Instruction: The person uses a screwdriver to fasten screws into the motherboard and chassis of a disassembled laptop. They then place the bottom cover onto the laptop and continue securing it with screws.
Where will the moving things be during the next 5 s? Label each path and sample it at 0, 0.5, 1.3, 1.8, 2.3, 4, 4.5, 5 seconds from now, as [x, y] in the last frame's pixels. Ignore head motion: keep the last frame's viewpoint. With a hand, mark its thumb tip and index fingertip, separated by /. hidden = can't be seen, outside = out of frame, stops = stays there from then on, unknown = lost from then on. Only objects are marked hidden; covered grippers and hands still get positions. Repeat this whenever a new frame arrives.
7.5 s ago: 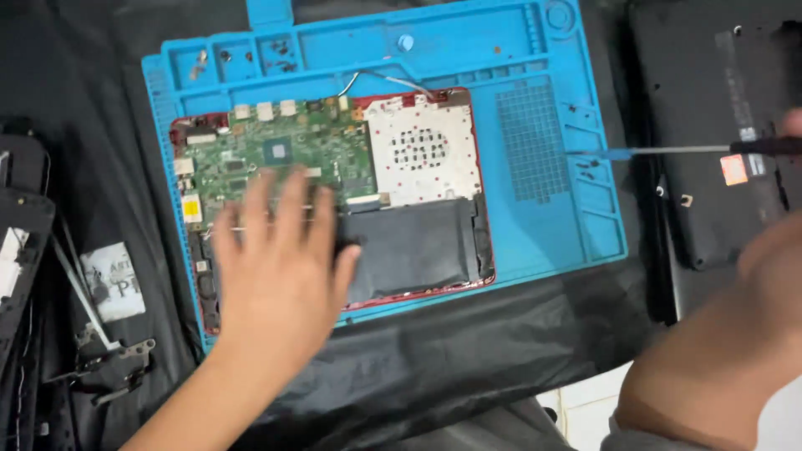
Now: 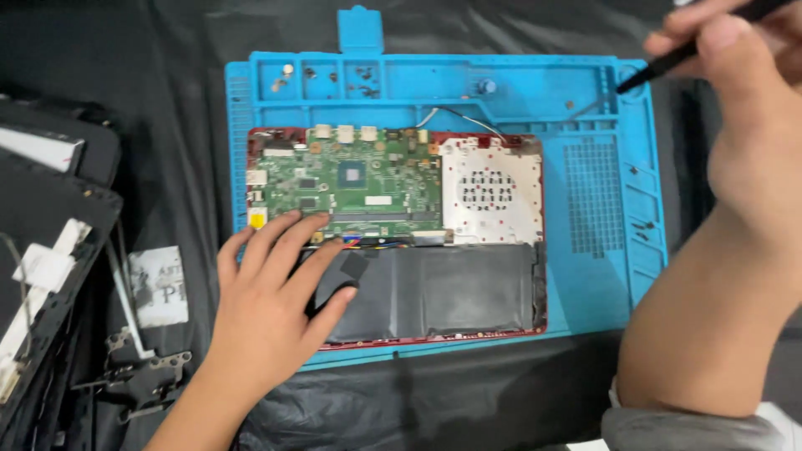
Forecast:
black-handled screwdriver with blue tape on shaft: hidden [614, 86] [605, 97] [604, 100] [590, 100] hidden outside [609, 219]
left hand: [348, 293]/[335, 246] [352, 294]/[342, 244] [351, 291]/[342, 244] [351, 291]/[339, 244] [349, 293]/[337, 245] [631, 188]/[630, 186] [544, 244]/[540, 236] [385, 321]/[343, 310]

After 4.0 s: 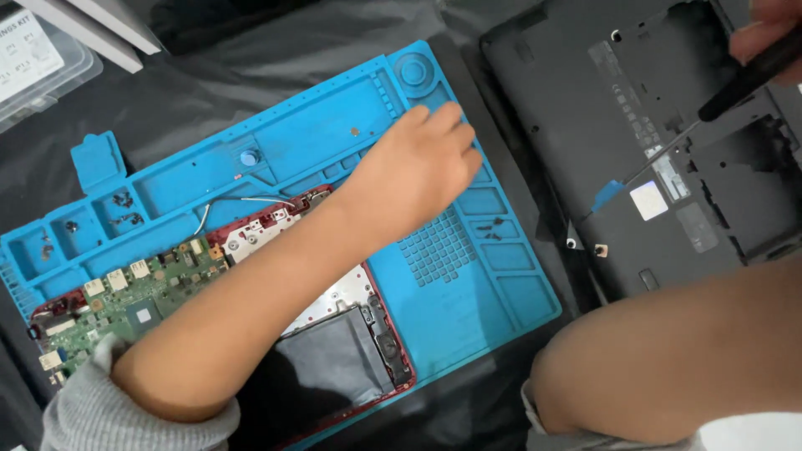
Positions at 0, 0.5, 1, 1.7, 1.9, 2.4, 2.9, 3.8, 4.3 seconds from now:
black-handled screwdriver with blue tape on shaft: hidden [613, 80] [331, 275] [383, 260] [431, 225] [402, 247] [160, 375] outside outside
tiny black screw: hidden hidden hidden [203, 413] [202, 413] [241, 393] [120, 447] outside outside
left hand: [445, 176]/[443, 174] [277, 325]/[259, 324] [202, 431]/[153, 439] [201, 425]/[159, 432] [197, 424]/[157, 430] [190, 432]/[151, 437] [15, 429]/outside [104, 449]/[34, 443] [105, 448]/[43, 440]

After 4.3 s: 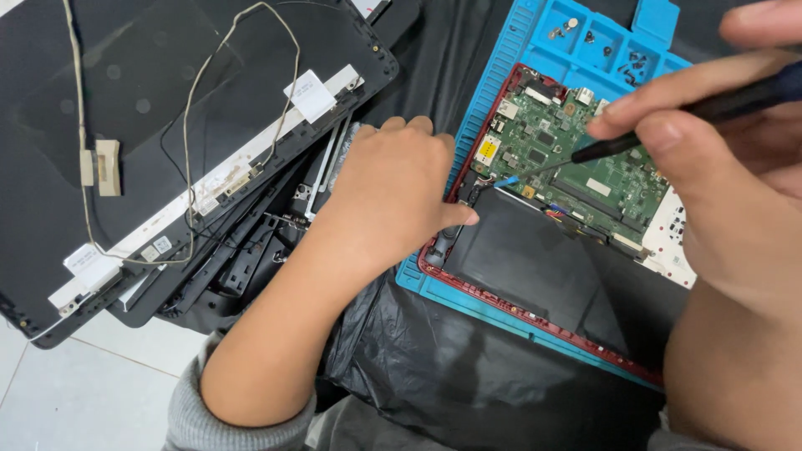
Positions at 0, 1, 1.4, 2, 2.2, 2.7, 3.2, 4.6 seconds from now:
black-handled screwdriver with blue tape on shaft: [604, 149] [577, 175] [591, 162] [591, 162] [601, 166] [583, 166] [590, 176] [594, 178]
left hand: [467, 224]/[431, 172] [466, 206]/[430, 174] [466, 206]/[428, 173] [465, 207]/[427, 173] [464, 209]/[426, 175] [465, 207]/[427, 173] [465, 208]/[426, 176] [461, 213]/[429, 180]
right hand: [678, 136]/[724, 68] [621, 162]/[762, 69] [622, 181]/[716, 86] [614, 172]/[716, 74] [593, 154]/[718, 52] [618, 171]/[714, 96] [614, 174]/[717, 74] [606, 164]/[689, 43]

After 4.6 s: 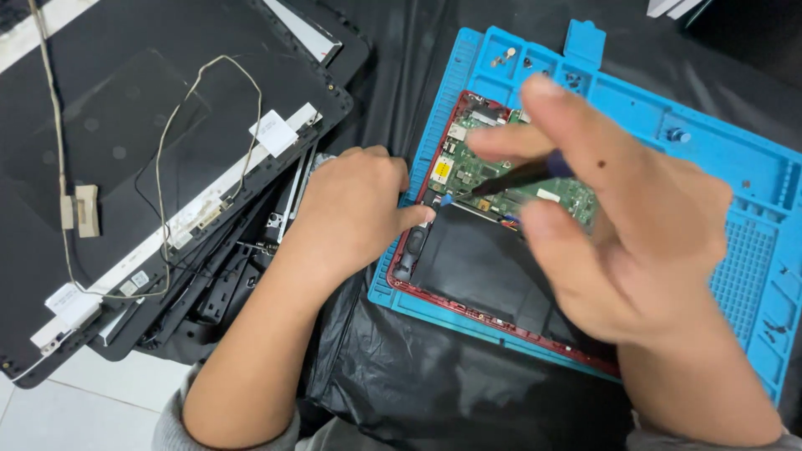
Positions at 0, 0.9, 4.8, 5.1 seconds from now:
black-handled screwdriver with blue tape on shaft: [501, 183] hidden hidden [714, 327]
left hand: [425, 224]/[395, 196] [420, 210]/[399, 195] [481, 232]/[483, 215] [471, 211]/[474, 201]
right hand: [515, 171]/[545, 75] [488, 212]/[480, 192] unknown

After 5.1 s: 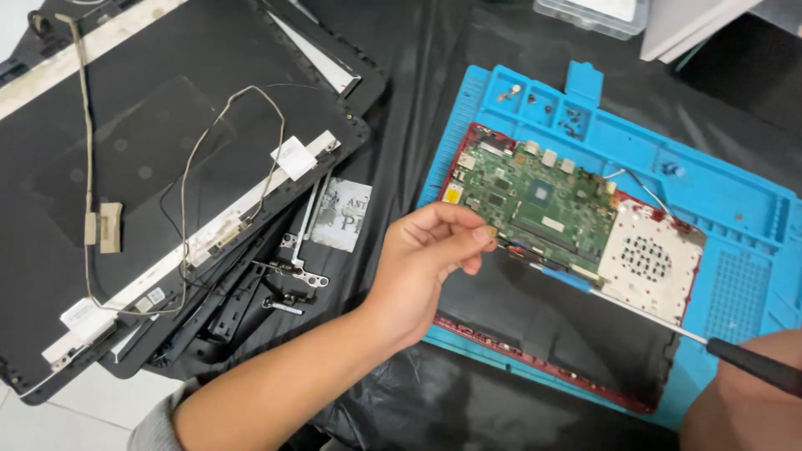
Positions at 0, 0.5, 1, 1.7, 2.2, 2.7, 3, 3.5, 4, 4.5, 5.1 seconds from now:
black-handled screwdriver with blue tape on shaft: [714, 346] [688, 332] [643, 308] hidden hidden outside [798, 374] [794, 367] outside outside outside
tiny black screw: [496, 238] [494, 246] [492, 241] hidden hidden [679, 335] [673, 333] [675, 327] hidden hidden hidden
left hand: [480, 236]/[482, 226] [477, 230]/[473, 229] [480, 230]/[472, 231] [465, 198]/[460, 170] [487, 269]/[497, 202] [565, 365]/[586, 302] [621, 387]/[640, 327] stops

